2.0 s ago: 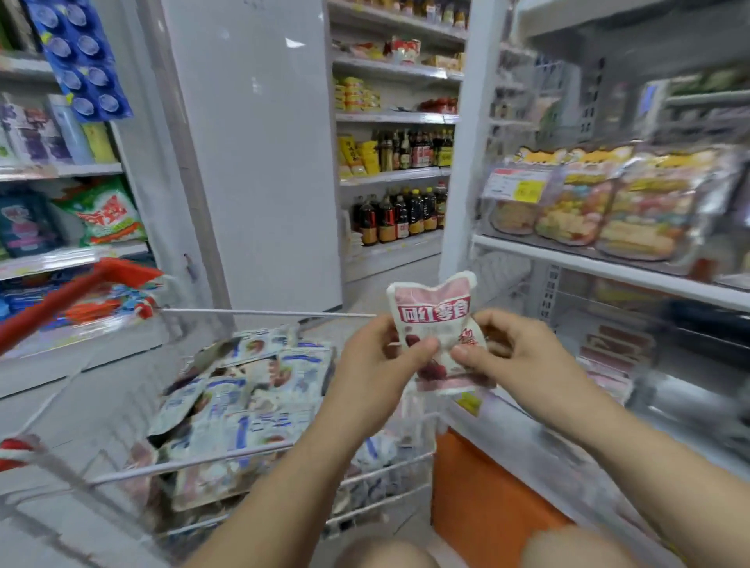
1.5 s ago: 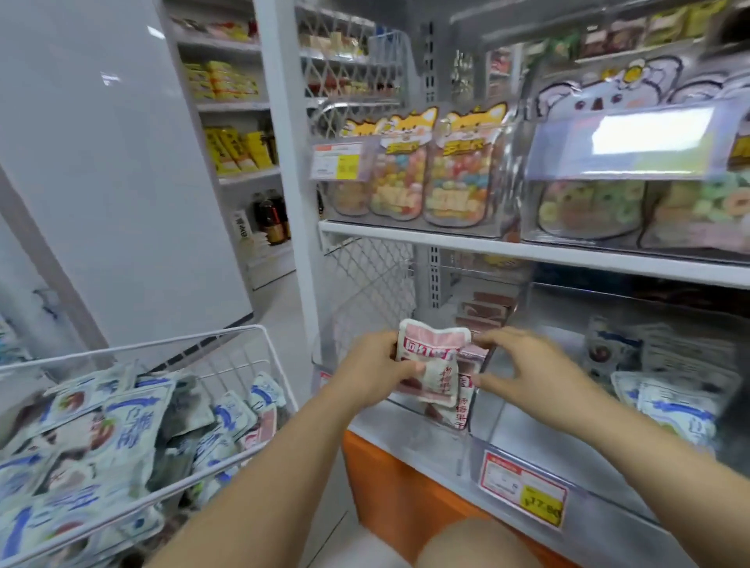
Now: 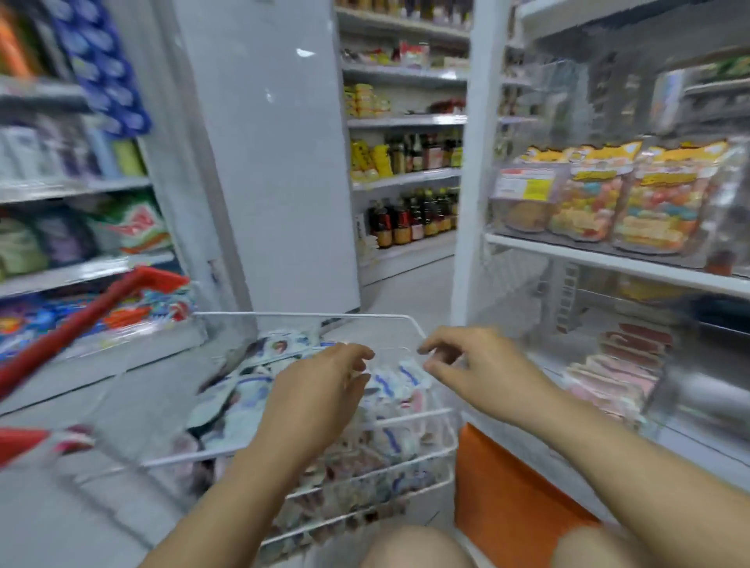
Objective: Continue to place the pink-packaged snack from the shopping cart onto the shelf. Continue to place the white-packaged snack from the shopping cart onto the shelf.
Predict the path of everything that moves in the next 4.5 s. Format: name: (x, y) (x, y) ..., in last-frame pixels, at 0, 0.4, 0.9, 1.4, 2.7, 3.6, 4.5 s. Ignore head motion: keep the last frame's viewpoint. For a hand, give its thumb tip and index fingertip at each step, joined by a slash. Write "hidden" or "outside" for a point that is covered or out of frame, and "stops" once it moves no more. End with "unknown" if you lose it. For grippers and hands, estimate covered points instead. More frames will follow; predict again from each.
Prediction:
pink snack packet: hidden hidden (220, 368) (227, 360) (568, 346) (587, 427) (587, 428)
left hand: (367, 375)/(375, 353) (248, 397)/(254, 373) (240, 402)/(249, 389) (243, 398)/(249, 389) (543, 321)/(550, 352) (553, 405)/(554, 380) (287, 391)/(298, 363)
right hand: (426, 365)/(418, 355) (288, 396)/(286, 380) (260, 361)/(241, 342) (260, 347)/(260, 347) (608, 353)/(603, 312) (586, 392)/(593, 397) (357, 396)/(358, 385)

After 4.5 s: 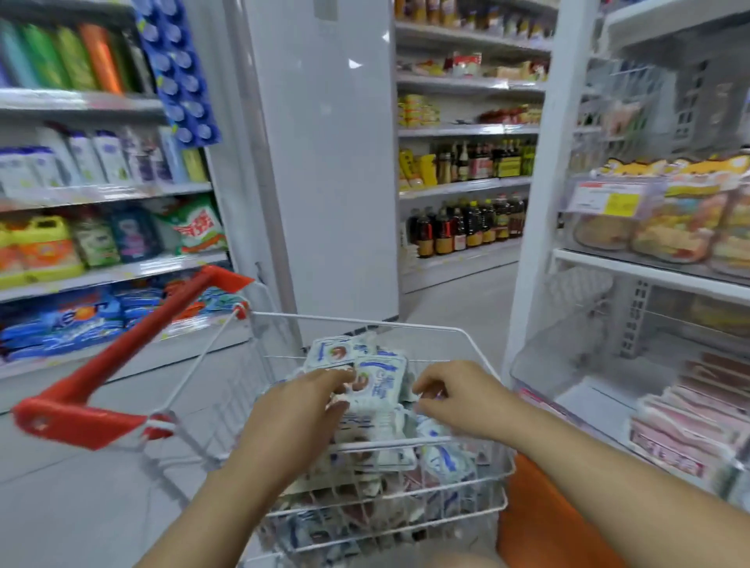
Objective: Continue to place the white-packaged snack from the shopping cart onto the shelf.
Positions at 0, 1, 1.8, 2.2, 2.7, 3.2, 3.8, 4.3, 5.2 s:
white and blue snack packet: (375, 431) (561, 368) outside outside outside outside outside stops
white and blue snack packet: (376, 381) (376, 381) (376, 381) (376, 381) (376, 381) (376, 381) (376, 381) (376, 381) (462, 349)
left hand: (346, 397)/(356, 370) (515, 392)/(515, 362) outside outside outside outside (732, 468)/(740, 430) (348, 390)/(352, 368) (393, 381)/(383, 339)
right hand: (413, 409)/(413, 397) (542, 377)/(537, 347) outside outside outside outside outside (422, 402)/(419, 392) (473, 333)/(475, 328)

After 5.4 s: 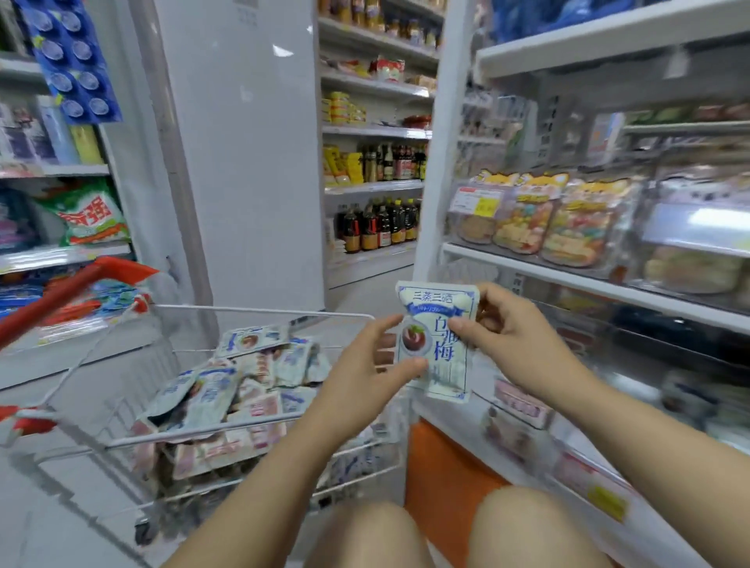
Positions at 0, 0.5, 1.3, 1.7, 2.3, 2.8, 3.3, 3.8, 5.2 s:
white and blue snack packet: (435, 340) outside outside outside hidden hidden hidden hidden hidden
white and blue snack packet: (209, 396) hidden hidden hidden hidden hidden (217, 378) (419, 350) outside
left hand: (425, 362)/(409, 320) (713, 451)/(697, 431) (738, 519)/(702, 486) (675, 464)/(677, 428) (283, 387)/(296, 366) (204, 385)/(223, 351) (216, 377)/(226, 353) (416, 382)/(410, 344) (736, 543)/(673, 496)
right hand: (448, 324)/(444, 308) (726, 435)/(730, 406) outside (695, 450)/(682, 425) (326, 374)/(328, 373) (229, 382)/(246, 352) (257, 366)/(269, 368) (453, 318)/(456, 328) outside

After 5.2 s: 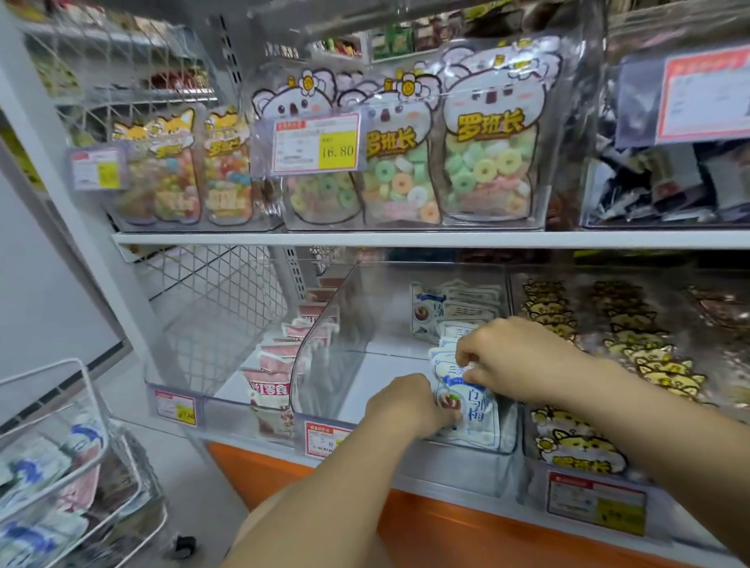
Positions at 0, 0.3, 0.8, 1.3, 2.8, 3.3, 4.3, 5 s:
white and blue snack packet: (466, 401) (465, 404) (416, 426) (416, 426) (416, 426) (416, 426) hidden hidden
white and blue snack packet: outside outside outside outside (14, 444) (336, 373) (464, 408) hidden
left hand: (463, 419)/(428, 398) (447, 416)/(419, 373) (101, 459)/(118, 421) outside (55, 444)/(71, 413) (349, 412)/(350, 371) (439, 410)/(420, 392) outside
right hand: (460, 378)/(460, 366) (453, 371)/(445, 352) (145, 430)/(160, 415) outside outside (323, 377)/(322, 352) (461, 378)/(454, 361) outside

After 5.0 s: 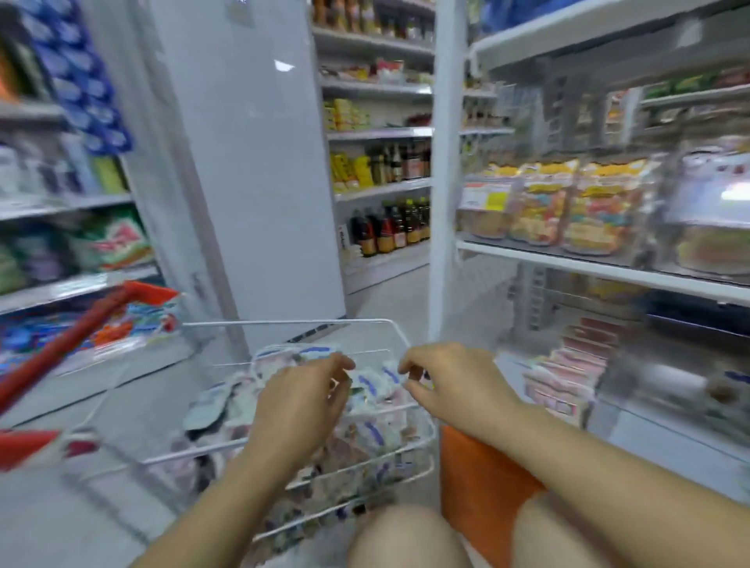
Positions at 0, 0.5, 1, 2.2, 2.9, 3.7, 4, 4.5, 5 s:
white and blue snack packet: (207, 408) (215, 382) (222, 360) outside outside hidden hidden hidden hidden
white and blue snack packet: (316, 367) (316, 367) (316, 367) (316, 367) (316, 367) (316, 367) (316, 367) (321, 369) (401, 348)
left hand: (347, 381)/(353, 366) (226, 415)/(225, 403) (201, 368)/(206, 364) (665, 496)/(682, 463) (669, 494)/(681, 471) (301, 383)/(305, 364) (294, 384)/(297, 368) (292, 378)/(296, 365) (364, 369)/(352, 330)
right hand: (403, 378)/(397, 367) (350, 401)/(351, 400) (357, 394)/(354, 391) outside outside (379, 382)/(374, 372) (323, 371)/(330, 335) (315, 365)/(335, 358) (406, 339)/(407, 325)

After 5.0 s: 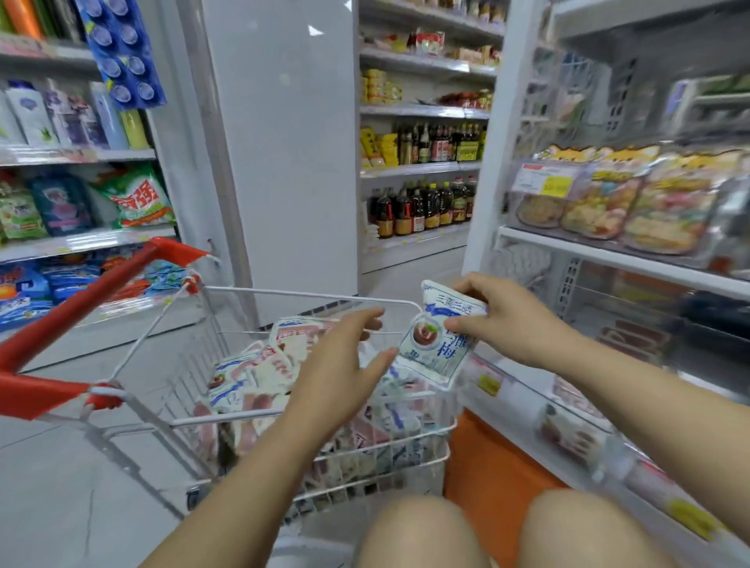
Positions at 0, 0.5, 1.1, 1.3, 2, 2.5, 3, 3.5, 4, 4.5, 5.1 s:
white and blue snack packet: (441, 334) outside outside outside outside outside hidden hidden hidden hidden outside
white and blue snack packet: hidden (350, 349) (350, 349) (350, 349) (350, 349) (350, 349) (350, 349) (350, 349) (358, 341) (470, 322) (709, 392)
left hand: (396, 351)/(386, 310) outside/(743, 407) outside outside outside outside (508, 380)/(515, 361) (328, 357)/(330, 343) (330, 350)/(332, 339) (469, 364)/(453, 325) (660, 416)/(671, 399)
right hand: (444, 325)/(446, 310) outside outside outside outside outside (540, 373)/(534, 369) (371, 363)/(378, 344) (345, 354)/(377, 308) (459, 312)/(501, 288) (721, 400)/(728, 396)

